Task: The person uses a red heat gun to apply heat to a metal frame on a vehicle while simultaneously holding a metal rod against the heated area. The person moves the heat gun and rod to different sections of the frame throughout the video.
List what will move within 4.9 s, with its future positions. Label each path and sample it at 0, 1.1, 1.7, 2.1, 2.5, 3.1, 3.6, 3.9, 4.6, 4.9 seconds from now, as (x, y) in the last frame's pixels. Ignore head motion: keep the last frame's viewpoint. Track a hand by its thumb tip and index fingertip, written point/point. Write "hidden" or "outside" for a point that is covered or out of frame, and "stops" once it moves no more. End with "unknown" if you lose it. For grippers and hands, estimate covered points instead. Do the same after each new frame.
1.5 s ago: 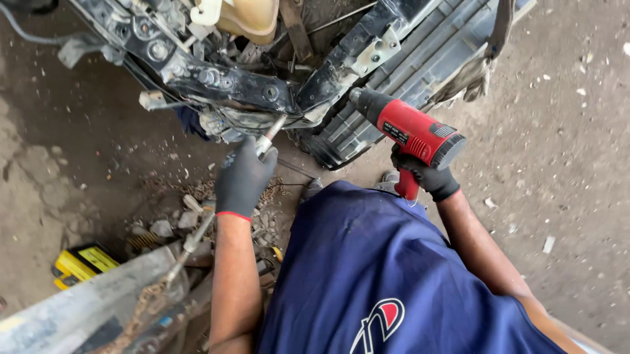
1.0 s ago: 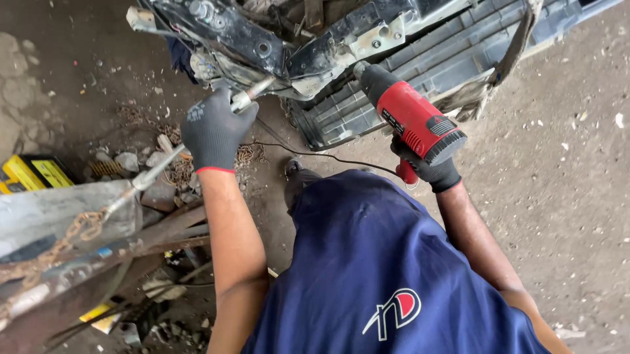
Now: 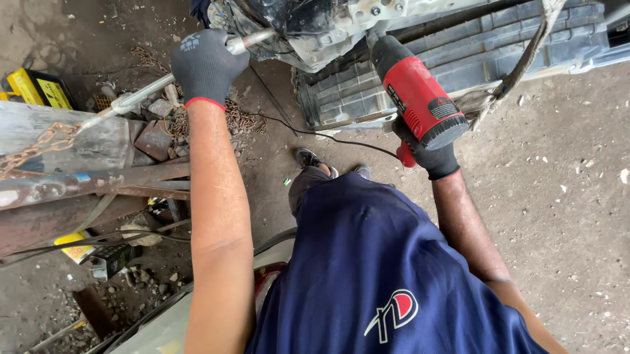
red heat gun: (417, 95) (420, 104) (410, 107) (400, 111) (412, 106) (416, 110) (415, 116) (417, 120) (422, 121) (426, 120)
metal turnbuckle rod: (175, 79) (177, 73) (178, 69) (178, 72) (180, 72) (182, 68) (184, 66) (185, 68) (184, 63) (184, 63)
right hand: (396, 130)/(400, 116) (400, 135)/(408, 116) (391, 139)/(396, 124) (383, 140)/(390, 118) (391, 138)/(397, 123) (394, 140)/(400, 125) (396, 147)/(398, 130) (397, 149)/(399, 132) (400, 148)/(405, 132) (404, 148)/(408, 131)

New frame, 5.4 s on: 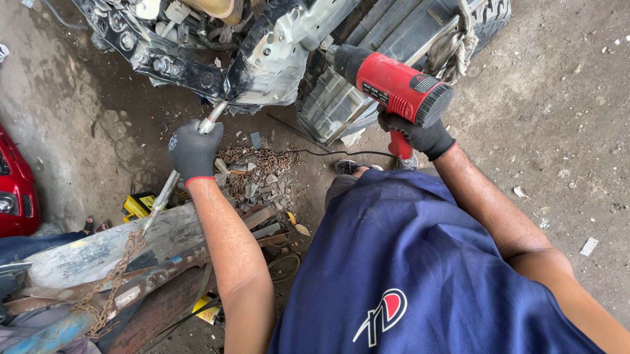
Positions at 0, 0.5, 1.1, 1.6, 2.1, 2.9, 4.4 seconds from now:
red heat gun: (396, 85) (386, 86) (392, 84) (376, 86) (357, 82) (361, 70) (383, 68)
left hand: (219, 125)/(210, 132) (220, 124)/(211, 131) (220, 122)/(211, 130) (208, 129)/(201, 132) (205, 127)/(197, 132) (201, 123)/(199, 129) (204, 125)/(202, 122)
right hand: (387, 124)/(383, 111) (372, 121)/(370, 112) (378, 119)/(376, 108) (366, 123)/(365, 112) (354, 122)/(351, 110) (358, 112)/(354, 98) (375, 109)/(371, 94)

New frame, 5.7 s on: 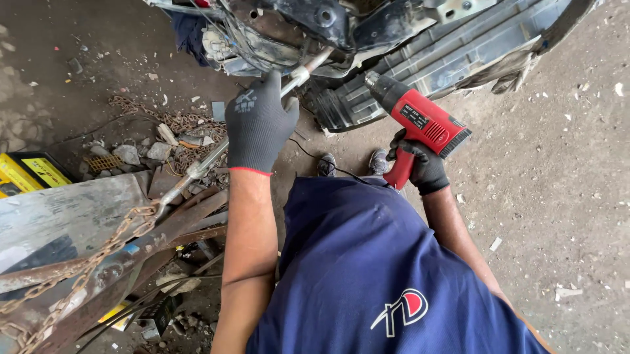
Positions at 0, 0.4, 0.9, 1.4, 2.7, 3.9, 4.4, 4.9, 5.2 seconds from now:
red heat gun: (422, 119) (436, 123) (437, 127) (444, 121) (428, 131) (446, 137) (446, 137) (443, 137) (465, 131)
metal turnbuckle rod: (239, 136) (264, 127) (266, 128) (269, 125) (269, 125) (281, 129) (277, 133) stops
left hand: (291, 96)/(275, 82) (297, 97)/(281, 98) (301, 99)/(283, 91) (300, 100)/(283, 99) (304, 102)/(287, 104) (311, 115)/(291, 117) (310, 118)/(288, 120) (312, 117)/(288, 121) (305, 119)/(283, 122)
right hand: (404, 144)/(400, 136) (416, 148)/(413, 135) (415, 152)/(411, 139) (420, 144)/(418, 131) (407, 153)/(404, 144) (427, 151)/(422, 142) (426, 154)/(422, 144) (422, 155)/(418, 145) (442, 146)/(438, 137)

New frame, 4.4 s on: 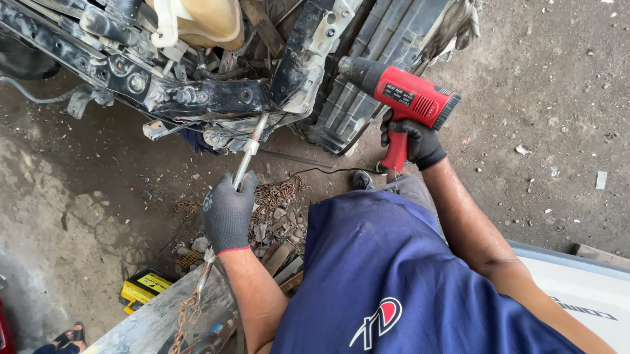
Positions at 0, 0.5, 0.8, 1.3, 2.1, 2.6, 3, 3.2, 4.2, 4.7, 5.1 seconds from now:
red heat gun: (408, 97) (405, 100) (421, 82) (419, 83) (391, 111) (406, 91) (388, 119) (381, 126) (429, 74) (410, 92) (387, 121)
right hand: (395, 127)/(389, 117) (392, 130)/(386, 121) (404, 112)/(398, 103) (401, 113)/(397, 104) (381, 141)/(376, 130) (391, 122)/(386, 112) (379, 148)/(373, 139) (374, 156)/(368, 147) (409, 103)/(403, 94) (396, 121)/(391, 113) (379, 150)/(373, 141)

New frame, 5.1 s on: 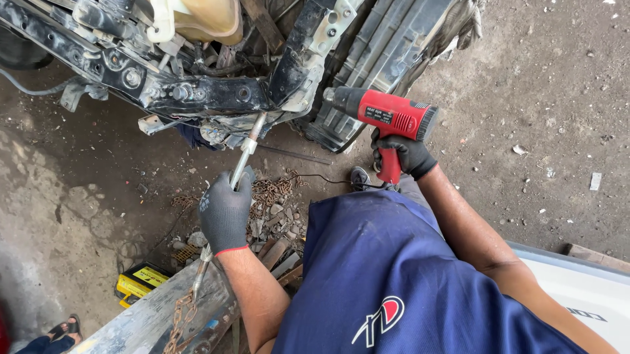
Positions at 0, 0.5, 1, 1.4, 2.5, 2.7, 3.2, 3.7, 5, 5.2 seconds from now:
red heat gun: (390, 114) (412, 86) (439, 64) (419, 84) (414, 90) (430, 78) (399, 106) (391, 117) (408, 94) (406, 96)
right hand: (381, 144)/(376, 135) (397, 117)/(392, 107) (417, 94)/(412, 85) (402, 114)/(398, 104) (400, 122)/(395, 112) (410, 109)/(405, 99) (389, 136)/(383, 127) (382, 147)/(376, 138) (395, 123)/(390, 114) (392, 126)/(388, 116)

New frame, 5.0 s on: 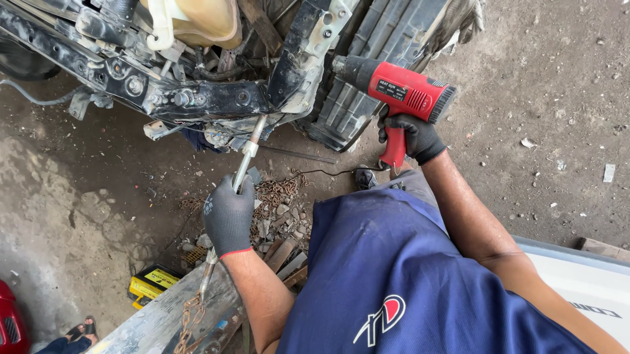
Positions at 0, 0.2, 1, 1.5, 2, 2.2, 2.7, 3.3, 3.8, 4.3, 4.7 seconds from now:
red heat gun: (403, 92) (401, 95) (401, 100) (411, 93) (410, 88) (410, 93) (413, 91) (402, 108) (404, 125) (345, 150) (293, 106)
metal turnbuckle rod: (231, 203) (231, 202) (234, 199) (235, 200) (256, 183) (278, 179) (276, 178) (264, 175) (255, 178) (256, 177) (256, 171)
left hand: (246, 178)/(238, 184) (247, 177)/(238, 185) (244, 176)/(235, 178) (243, 177)/(233, 177) (254, 219)/(235, 195) (261, 221)/(247, 196) (266, 223)/(257, 198) (259, 220)/(251, 207) (253, 221)/(245, 211) (254, 218)/(245, 206) (254, 216)/(245, 200)
right hand: (390, 122)/(386, 112) (388, 125)/(384, 115) (390, 131)/(385, 120) (397, 127)/(391, 114) (391, 122)/(389, 109) (389, 127)/(390, 114) (392, 123)/(392, 108) (377, 137)/(381, 120) (380, 155)/(382, 136) (343, 180)/(339, 163) (299, 146)/(294, 128)

